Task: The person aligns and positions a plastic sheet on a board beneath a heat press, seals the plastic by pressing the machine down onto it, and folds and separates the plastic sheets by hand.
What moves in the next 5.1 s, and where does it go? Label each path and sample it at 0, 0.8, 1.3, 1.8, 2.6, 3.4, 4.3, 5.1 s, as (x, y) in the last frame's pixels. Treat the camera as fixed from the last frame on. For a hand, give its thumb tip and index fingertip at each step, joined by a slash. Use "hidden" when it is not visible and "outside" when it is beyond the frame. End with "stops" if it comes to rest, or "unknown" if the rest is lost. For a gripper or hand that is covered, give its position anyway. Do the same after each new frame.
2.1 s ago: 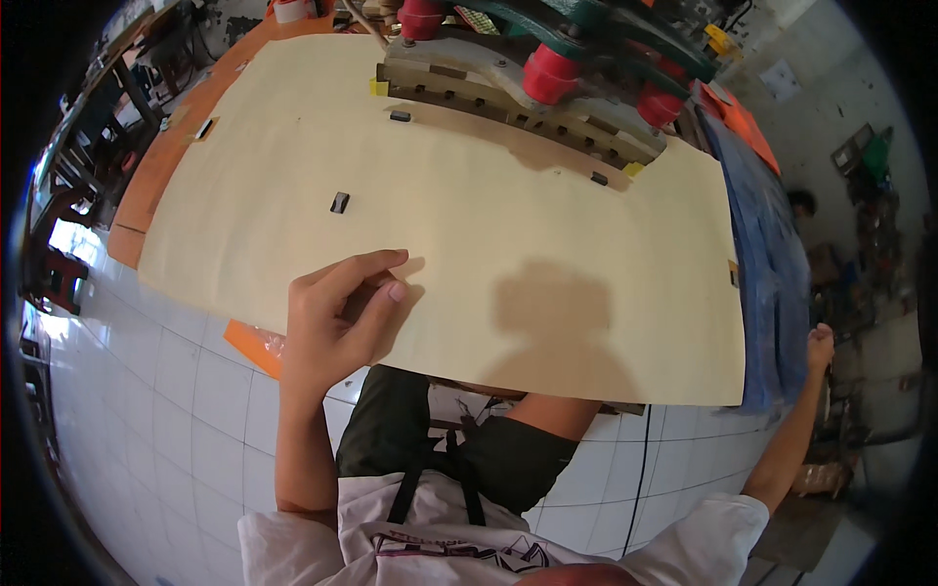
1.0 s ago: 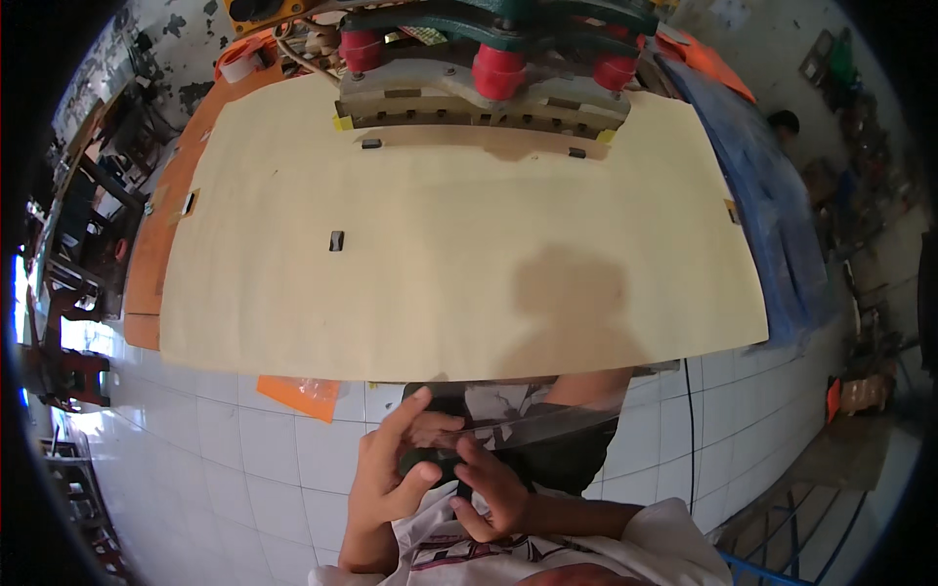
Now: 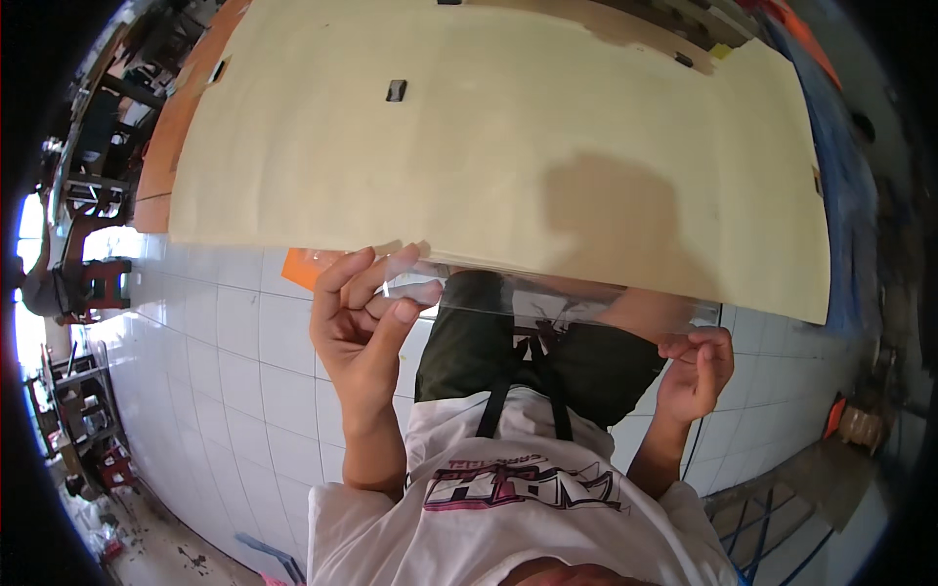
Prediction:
clear plastic sheet: (542, 242) (566, 197) (573, 167) (555, 147) (551, 143) (554, 153) (568, 136) (567, 133)
left hand: (404, 301)/(363, 245) (401, 282)/(375, 252) (389, 290)/(371, 262) (374, 289)/(367, 279) (373, 286)/(366, 275) (311, 241)/(303, 227) (418, 44)/(432, 28) (419, 42)/(427, 27)
right hand: (711, 351)/(694, 335) (700, 319)/(711, 310) (695, 336)/(706, 325) (693, 330)/(700, 325) (695, 333)/(705, 318) (760, 354)/(743, 318) (684, 132)/(687, 101) (686, 125)/(688, 94)

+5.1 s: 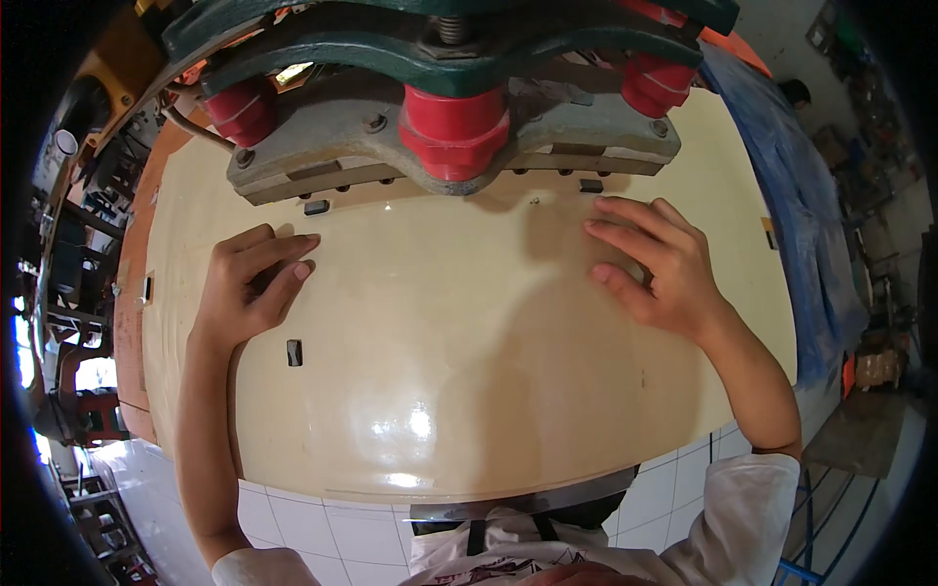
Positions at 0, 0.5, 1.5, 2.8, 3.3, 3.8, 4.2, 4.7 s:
left hand: (302, 266)/(306, 242) (299, 265)/(306, 243) (294, 240)/(292, 243) (268, 203)/(272, 198) (272, 207)/(273, 206) (276, 211)/(278, 204) (278, 212)/(279, 209) (314, 237)/(284, 221)
right hand: (601, 271)/(598, 231) (630, 231)/(637, 191) (644, 178)/(636, 168) (637, 177)/(632, 179) (632, 182)/(627, 181) (632, 181)/(627, 180) (632, 183)/(627, 181) (609, 217)/(631, 196)

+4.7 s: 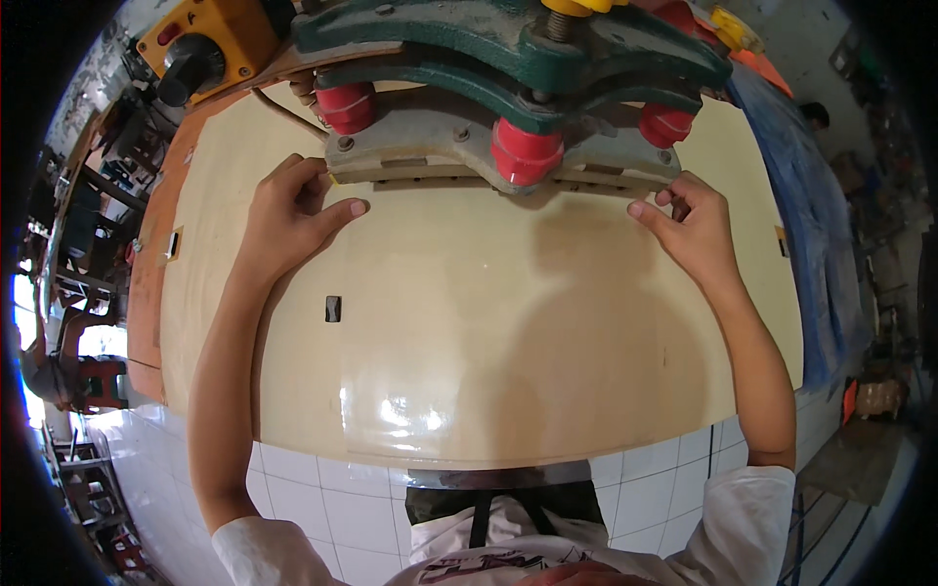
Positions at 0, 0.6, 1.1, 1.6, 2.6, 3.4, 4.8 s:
right hand: (636, 211)/(657, 195) (637, 210)/(659, 201) (639, 205)/(672, 212) (641, 205)/(673, 209) (640, 205)/(665, 198) (643, 200)/(673, 206) (643, 202)/(673, 204)

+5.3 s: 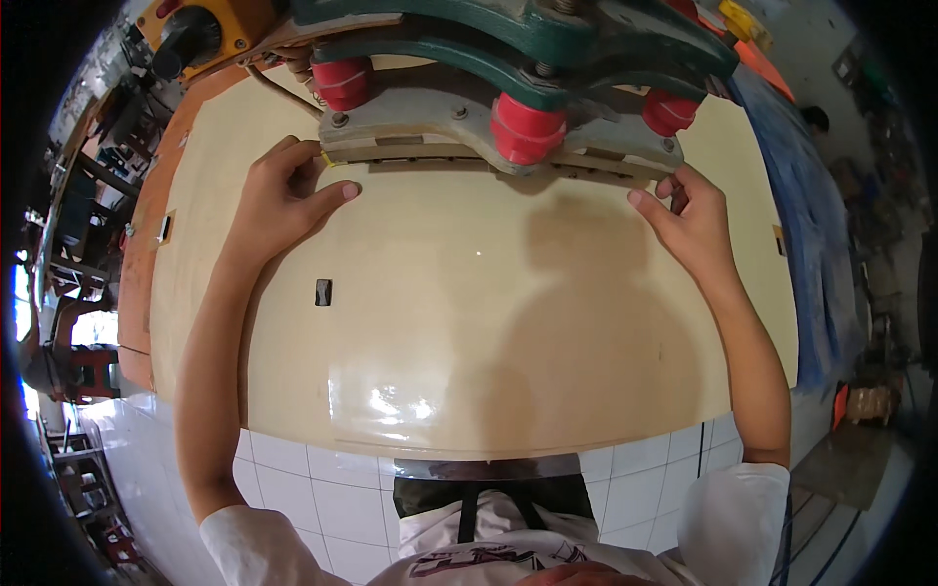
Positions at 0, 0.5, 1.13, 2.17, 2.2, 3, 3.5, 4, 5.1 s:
right hand: (637, 199)/(654, 173) (637, 201)/(655, 180) (636, 197)/(659, 190) (635, 194)/(665, 193) (636, 194)/(665, 193) (638, 193)/(665, 193) (639, 190)/(668, 195) (641, 190)/(669, 196) (634, 195)/(651, 160)

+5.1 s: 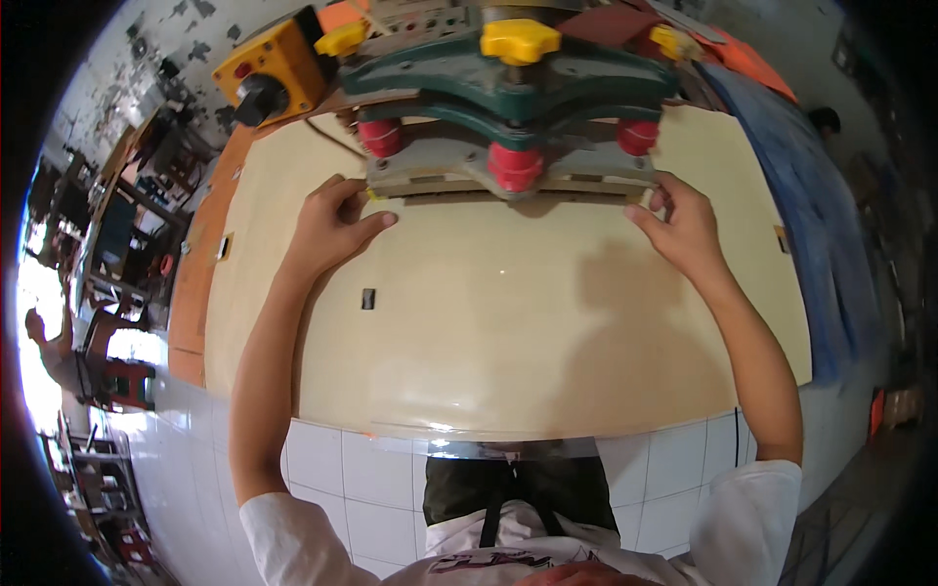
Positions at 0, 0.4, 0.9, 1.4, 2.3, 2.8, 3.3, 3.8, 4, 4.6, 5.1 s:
clear plastic sheet: hidden hidden hidden hidden (807, 207) (811, 234) (809, 232) (806, 230) (813, 228) (827, 248) (828, 278)
left hand: (390, 221)/(366, 196) (376, 220)/(363, 192) (325, 293)/(321, 259) (332, 318)/(323, 275) (295, 380)/(330, 336) (688, 474)/(698, 453) (814, 320)/(812, 283) (811, 285)/(812, 241) (817, 289)/(817, 254) (819, 289)/(819, 263) (817, 288)/(820, 265)
right hand: (634, 212)/(648, 180) (648, 210)/(657, 180) (791, 203)/(801, 187) (790, 203)/(795, 198) (832, 186)/(830, 184) (804, 222)/(804, 215) (802, 223)/(808, 221) (800, 218)/(804, 217) (812, 221)/(813, 216) (841, 219)/(838, 216) (842, 302)/(845, 287)

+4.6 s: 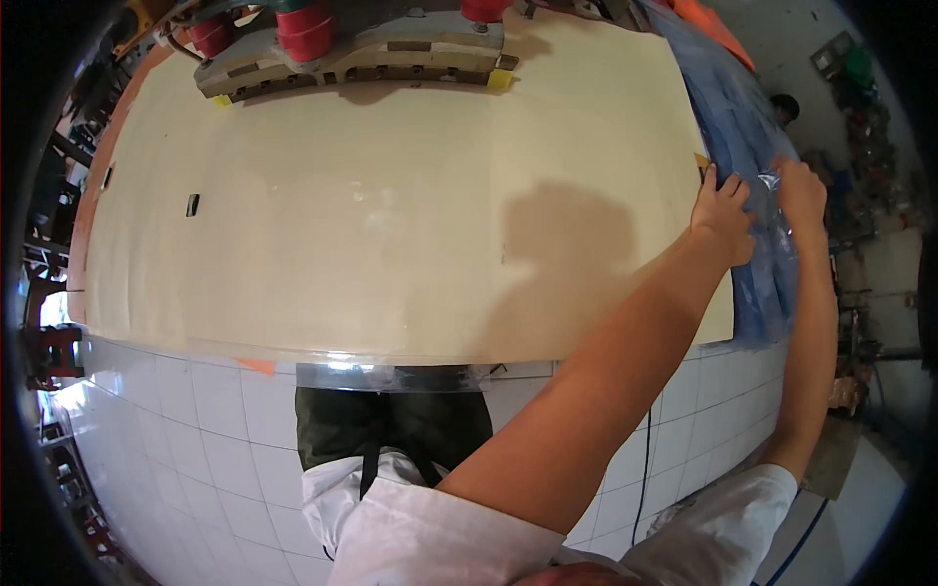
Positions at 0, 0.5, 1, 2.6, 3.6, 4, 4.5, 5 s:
clear plastic sheet: (762, 198) (760, 230) (781, 264) hidden (737, 130) (521, 157) (211, 349) (269, 415)
left hand: (748, 236)/(750, 210) (745, 235)/(751, 213) (745, 240)/(749, 216) (746, 244)/(754, 209) (740, 80)/(739, 82) (718, 133)/(715, 116) unknown
right hand: (782, 170)/(779, 167) (776, 259)/(781, 244) (807, 339)/(812, 320) unknown

